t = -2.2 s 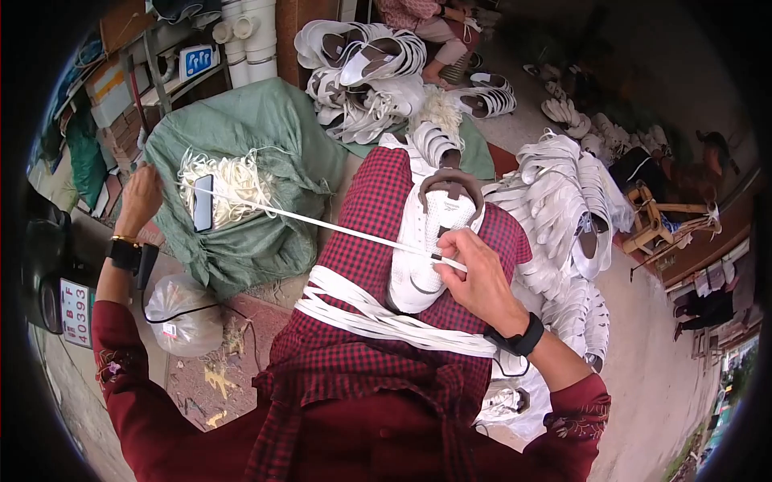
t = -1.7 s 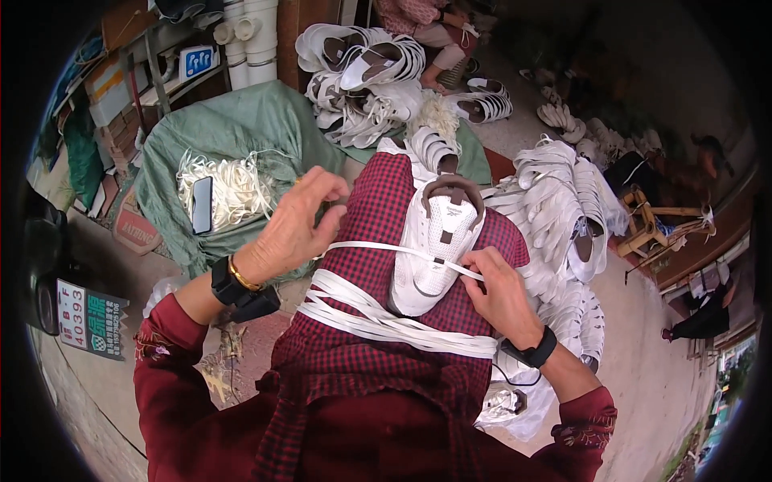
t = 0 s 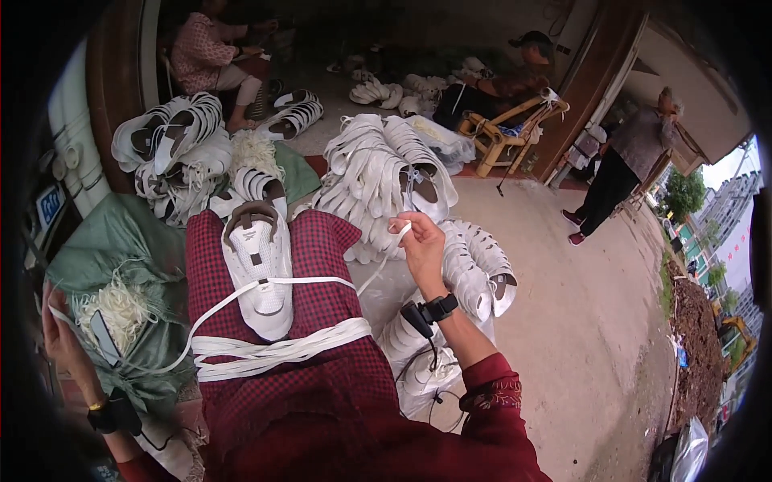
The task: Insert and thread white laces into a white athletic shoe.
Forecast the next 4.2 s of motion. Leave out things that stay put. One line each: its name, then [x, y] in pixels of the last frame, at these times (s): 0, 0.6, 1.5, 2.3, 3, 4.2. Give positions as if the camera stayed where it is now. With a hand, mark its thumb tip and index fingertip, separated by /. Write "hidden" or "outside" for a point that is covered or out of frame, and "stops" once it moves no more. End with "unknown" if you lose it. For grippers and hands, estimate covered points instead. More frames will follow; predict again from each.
white athletic shoe: [259, 268] [259, 268] [261, 275] [270, 269] [257, 280] [262, 285]
right hand: [414, 224]/[411, 220] [298, 284]/[295, 280] [289, 282]/[291, 275] [296, 280]/[295, 273] [281, 279]/[279, 274] [247, 246]/[255, 251]

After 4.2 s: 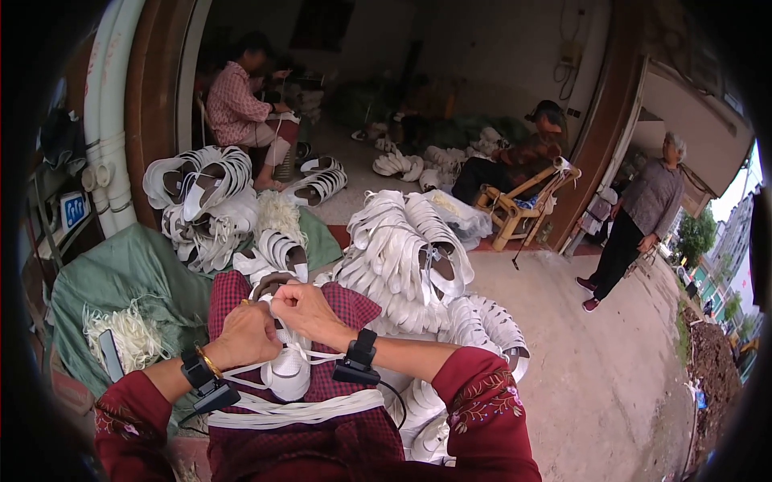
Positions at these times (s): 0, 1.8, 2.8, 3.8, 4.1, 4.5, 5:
white flat shoelace: [292, 346] [284, 345] [275, 349] [283, 342] [285, 342] [287, 344] [283, 292]
right hand: [276, 305]/[282, 311] [311, 325]/[303, 316] [335, 333]/[335, 332] [287, 258]/[289, 272] [282, 264]/[286, 276] [278, 268]/[282, 280] [260, 176]/[270, 185]

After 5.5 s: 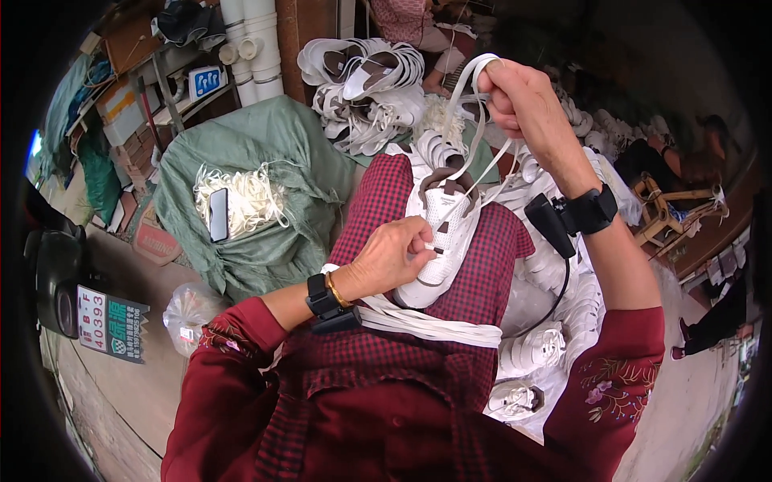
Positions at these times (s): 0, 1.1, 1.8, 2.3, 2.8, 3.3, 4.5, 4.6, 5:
white flat shoelace: [473, 181] [454, 250] [437, 236] [437, 236] [437, 236] [440, 241] [450, 239] [447, 237] [443, 239]
left hand: [427, 254]/[424, 242] [404, 205]/[396, 213] [382, 179]/[398, 198] [346, 169]/[365, 177] [315, 198]/[315, 181] [396, 236]/[398, 222] [251, 159]/[250, 158] [240, 154]/[239, 153] [193, 156]/[194, 150]
right hand: [494, 65]/[486, 94] [615, 85]/[596, 123] [666, 120]/[661, 128] [680, 147]/[676, 156] [518, 234]/[520, 218] [484, 245]/[480, 239] [657, 273]/[660, 262] [664, 278]/[668, 268] [682, 280]/[687, 278]

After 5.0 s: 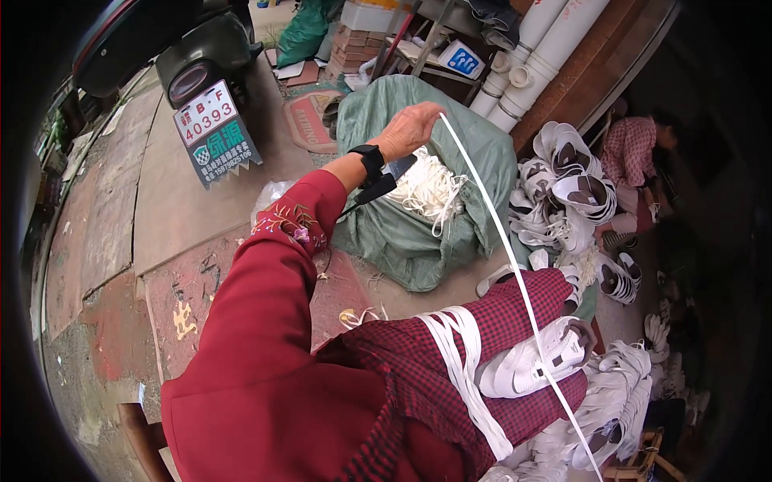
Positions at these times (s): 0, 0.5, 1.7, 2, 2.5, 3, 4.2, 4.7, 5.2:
left hand: [439, 117]/[443, 115] [517, 173]/[529, 185] [524, 343]/[527, 342] [525, 345]/[528, 344] [533, 351]/[540, 344] [534, 346]/[546, 342] [586, 346]/[580, 351] [575, 340]/[566, 345] [570, 314]/[563, 318]
right hand: outside [599, 434]/[601, 430] [542, 381]/[544, 386] [542, 375]/[547, 378] [545, 380]/[552, 376] [548, 383]/[557, 370] [582, 356]/[568, 356] [567, 363]/[571, 352] [566, 352]/[567, 351]

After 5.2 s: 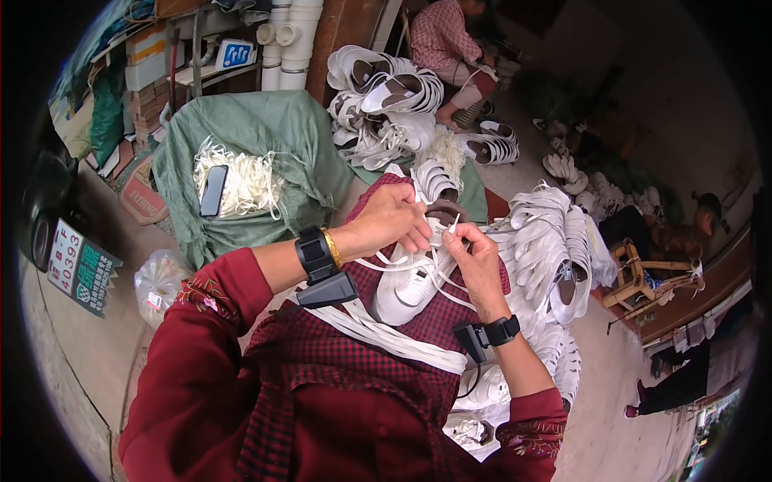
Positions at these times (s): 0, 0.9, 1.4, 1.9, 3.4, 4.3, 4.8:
white flat shoelace: [425, 264] [437, 268] [431, 265] [449, 263] [425, 260] stops
left hand: [420, 202]/[417, 211] [405, 295]/[408, 277] [414, 264]/[398, 256] [411, 273]/[412, 251] [407, 262]/[393, 258] [400, 241]/[393, 232] [404, 248]/[399, 237]
right hand: [442, 238]/[445, 236] [473, 275]/[480, 261] [451, 272]/[453, 282] [518, 273]/[519, 287] [451, 260]/[445, 251] [455, 278]/[458, 271] [465, 268]/[470, 272]

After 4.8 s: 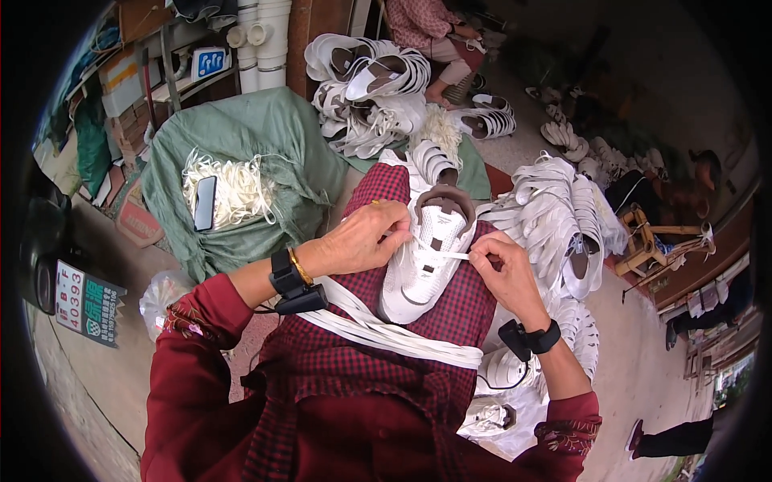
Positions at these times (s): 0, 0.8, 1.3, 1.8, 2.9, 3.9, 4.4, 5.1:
white flat shoelace: [434, 252] [418, 247] [421, 248] [427, 259] [429, 259] [431, 267] [415, 262] [452, 284]
white athletic shoe: [426, 254] [426, 254] [426, 254] [426, 254] [426, 254] [426, 264] [413, 265] [430, 273]
left hand: [407, 242]/[400, 232] [320, 192]/[325, 185] unknown
right hand: [473, 257]/[479, 260] [491, 262]/[496, 256] [665, 285]/[665, 284] [607, 274]/[604, 270] [458, 256]/[461, 256] [440, 250]/[443, 243] [429, 248]/[429, 234] [466, 204]/[452, 213]

